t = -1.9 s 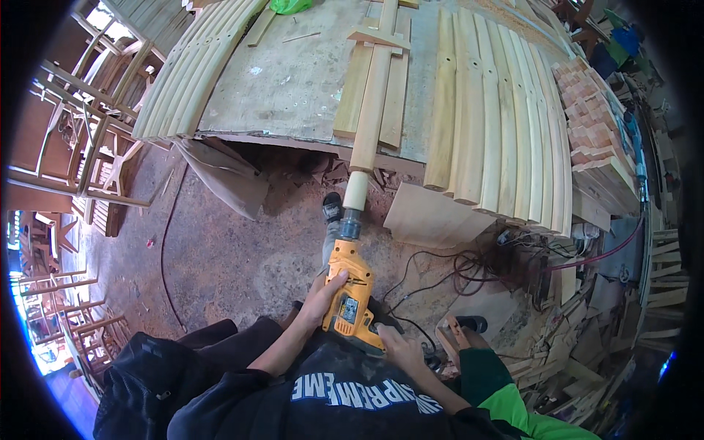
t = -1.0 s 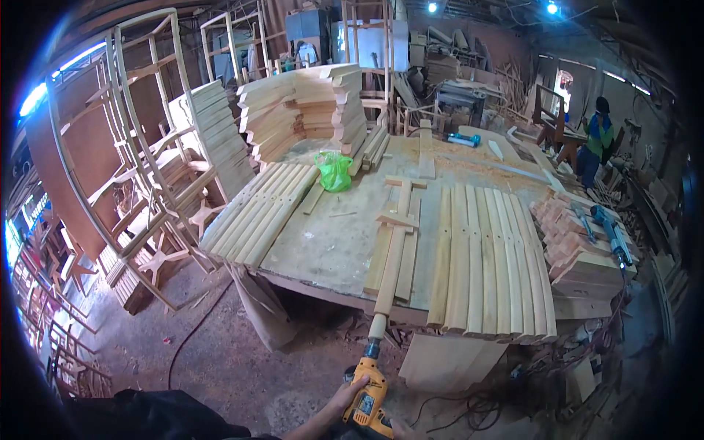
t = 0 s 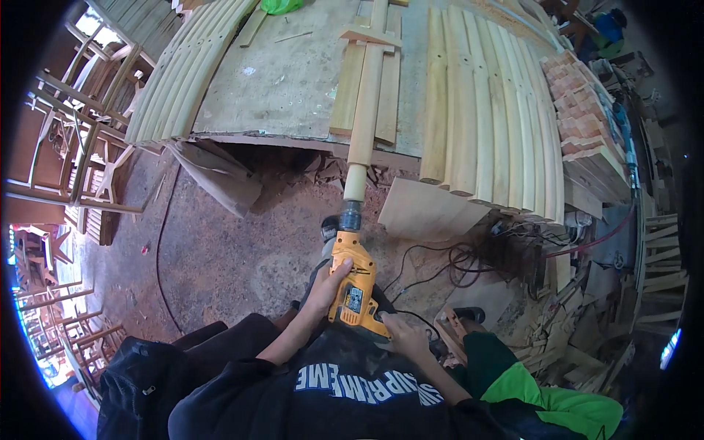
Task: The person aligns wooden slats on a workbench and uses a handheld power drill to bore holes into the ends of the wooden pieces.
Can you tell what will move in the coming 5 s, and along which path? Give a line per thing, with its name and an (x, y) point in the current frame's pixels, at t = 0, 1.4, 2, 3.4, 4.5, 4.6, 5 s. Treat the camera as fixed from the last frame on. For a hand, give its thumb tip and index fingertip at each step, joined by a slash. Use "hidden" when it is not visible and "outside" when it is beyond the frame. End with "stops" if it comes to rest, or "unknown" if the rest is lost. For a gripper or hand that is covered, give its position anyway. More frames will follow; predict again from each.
yellow power drill: (352, 275) (259, 152) (255, 92) stops
curved wooden slat: (374, 55) (374, 55) (374, 55) (366, 149) (231, 161) (198, 152) (137, 110)
left hand: (349, 262)/(356, 264) (251, 175)/(260, 169) (262, 124)/(233, 111) (370, 208)/(357, 205) (274, 251)/(237, 242) (233, 227)/(206, 222) (146, 150)/(132, 150)
right hand: (380, 338)/(384, 316) (292, 223)/(295, 184) (270, 152)/(280, 119) (336, 302)/(339, 296) (294, 346)/(292, 315) (282, 334)/(275, 302) (357, 168)/(361, 154)

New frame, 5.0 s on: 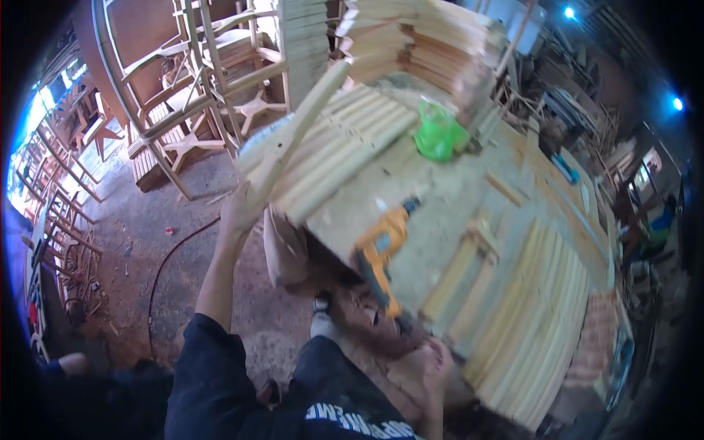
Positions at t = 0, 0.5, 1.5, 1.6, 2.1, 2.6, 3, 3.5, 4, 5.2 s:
curved wooden slat: (278, 150) (313, 110) (310, 117) (312, 116) (316, 112) (309, 112) (303, 110) stops
curved wooden slat with ringed hole: (525, 291) (525, 291) (525, 291) (525, 291) (525, 291) (525, 291) (525, 291) (525, 291) (497, 300) (459, 299)
left hand: (266, 200)/(251, 183) (290, 133)/(284, 123) (270, 151)/(259, 148) (270, 153)/(259, 150) (272, 149)/(260, 145) (253, 160)/(246, 156) (265, 144)/(254, 124) (361, 247)/(362, 225) (433, 394)/(431, 372) (366, 373)/(364, 366)
right hand: (427, 346)/(434, 335) (456, 307)/(470, 313) (462, 307)/(472, 317) (463, 307)/(471, 317) (461, 312)/(470, 319) (445, 304)/(459, 311) (475, 317)/(493, 320) (486, 359)/(508, 349) (439, 379)/(465, 362) (392, 410)/(375, 397)

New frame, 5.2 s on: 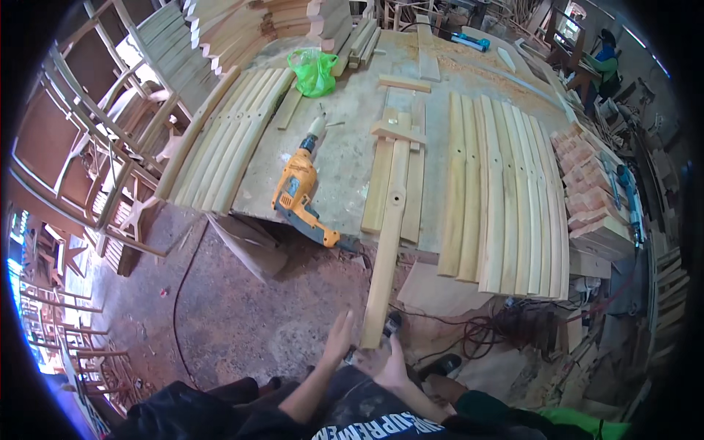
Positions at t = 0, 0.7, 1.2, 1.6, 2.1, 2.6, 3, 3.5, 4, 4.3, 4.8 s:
yellow power drill: (296, 180) (296, 180) (295, 183) (303, 246) (381, 369) (381, 370) (375, 371) (373, 366) (375, 364) (370, 366) (377, 363)
curved wooden slat with ringed hole: (396, 199) (398, 148) stops
left hand: (350, 313)/(350, 309) (322, 315)/(328, 317) (281, 256)/(293, 261) (283, 232)/(309, 235) (381, 347)/(384, 337) (381, 343)/(383, 338) (374, 364)/(377, 356) (373, 360)/(376, 357) (370, 356)/(376, 354) (367, 357)/(371, 354) (377, 349)/(380, 347)
right hand: (392, 338)/(368, 332) (393, 269)/(373, 273) (306, 240)/(313, 204) (334, 308)/(329, 273) (395, 403)/(403, 381) (392, 407)/(404, 384) (388, 411)/(398, 392) (392, 409)/(395, 393) (385, 406)/(396, 386) (383, 413)/(396, 392) (388, 404)/(405, 387)

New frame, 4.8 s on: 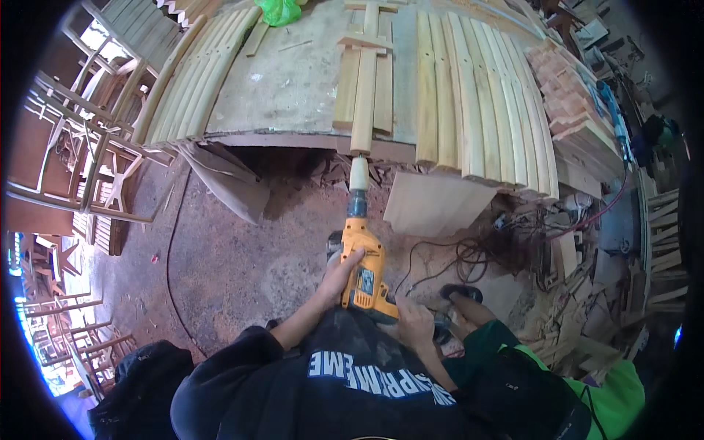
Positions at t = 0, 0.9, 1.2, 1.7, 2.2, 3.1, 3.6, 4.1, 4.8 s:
yellow power drill: (362, 263) (361, 263) (360, 260) (361, 260) (342, 271) (258, 96) stops
curved wooden slat with ringed hole: (368, 56) (368, 56) (368, 56) (368, 56) (368, 56) (368, 56) (365, 88) (375, 175) (193, 49)
left hand: (361, 251)/(365, 252) (358, 253)/(364, 256) (359, 249)/(365, 252) (360, 250)/(365, 251) (342, 267)/(346, 262) (246, 110)/(242, 107) (311, 112)/(310, 90) (369, 273)/(371, 266) (144, 110)/(142, 106)
right hand: (382, 320)/(398, 296) (380, 321)/(393, 301) (380, 318)/(395, 296) (380, 321)/(393, 298) (376, 325)/(384, 293) (262, 148)/(277, 117) (347, 193)/(371, 197) (356, 349)/(375, 347) (180, 136)/(192, 127)

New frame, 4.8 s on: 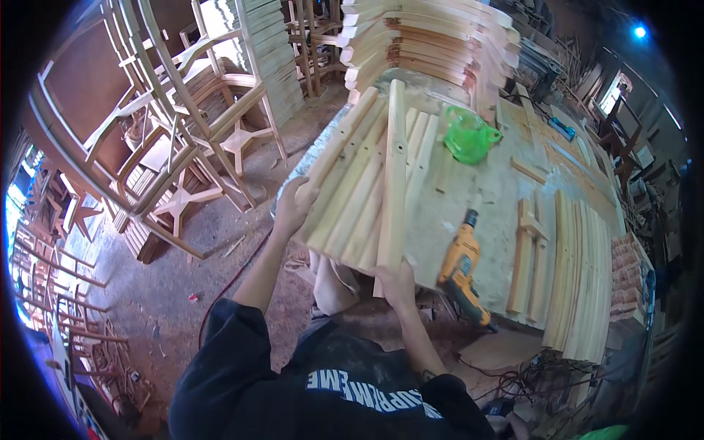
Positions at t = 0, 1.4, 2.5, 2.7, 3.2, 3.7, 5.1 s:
curved wooden slat with ringed hole: (396, 151) (357, 141) (355, 142) (355, 143) (355, 141) (350, 143) (347, 149)
left hand: (317, 194)/(307, 180) (325, 185)/(320, 171) (322, 187)/(318, 171) (322, 186)/(318, 170) (324, 184)/(321, 168) (320, 186)/(319, 169) (276, 244)/(280, 224)
right hand: (376, 269)/(385, 258) (308, 223)/(334, 215) (309, 220)/(338, 208) (308, 221)/(336, 209) (311, 223)/(339, 213) (304, 251)/(315, 210) (344, 264)/(367, 239)

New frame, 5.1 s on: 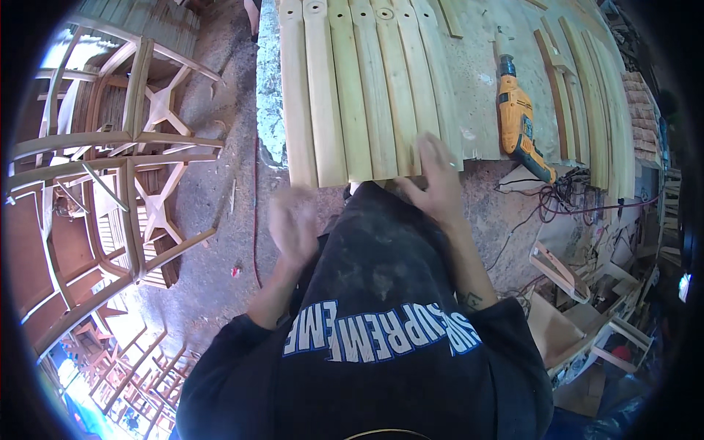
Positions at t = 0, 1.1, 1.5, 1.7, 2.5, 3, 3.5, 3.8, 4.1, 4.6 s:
yellow power drill: (514, 113) (514, 113) (514, 113) (514, 113) (514, 113) (514, 113) (514, 113) (514, 113) (514, 114) (545, 233)
pale curved wooden slat: hidden (598, 103) (599, 105) (599, 153) (566, 200) (557, 122) (563, 75) stops
left hand: (317, 209)/(302, 179) (458, 205)/(455, 199) (557, 203)/(549, 194) (579, 203)/(571, 192) (563, 227)/(555, 223) (548, 212)/(543, 215) (509, 228)/(510, 228) (469, 207)/(471, 208) (463, 168)/(469, 168) (536, 216)/(528, 206)
right hand: (405, 176)/(422, 136) (607, 181)/(618, 179) (596, 200)/(596, 188) (576, 252)/(580, 231) (551, 301)/(562, 277) (571, 227)/(563, 212) (584, 184)/(573, 181) (552, 207)/(556, 172) (511, 167)/(522, 133) (544, 259)/(552, 234)

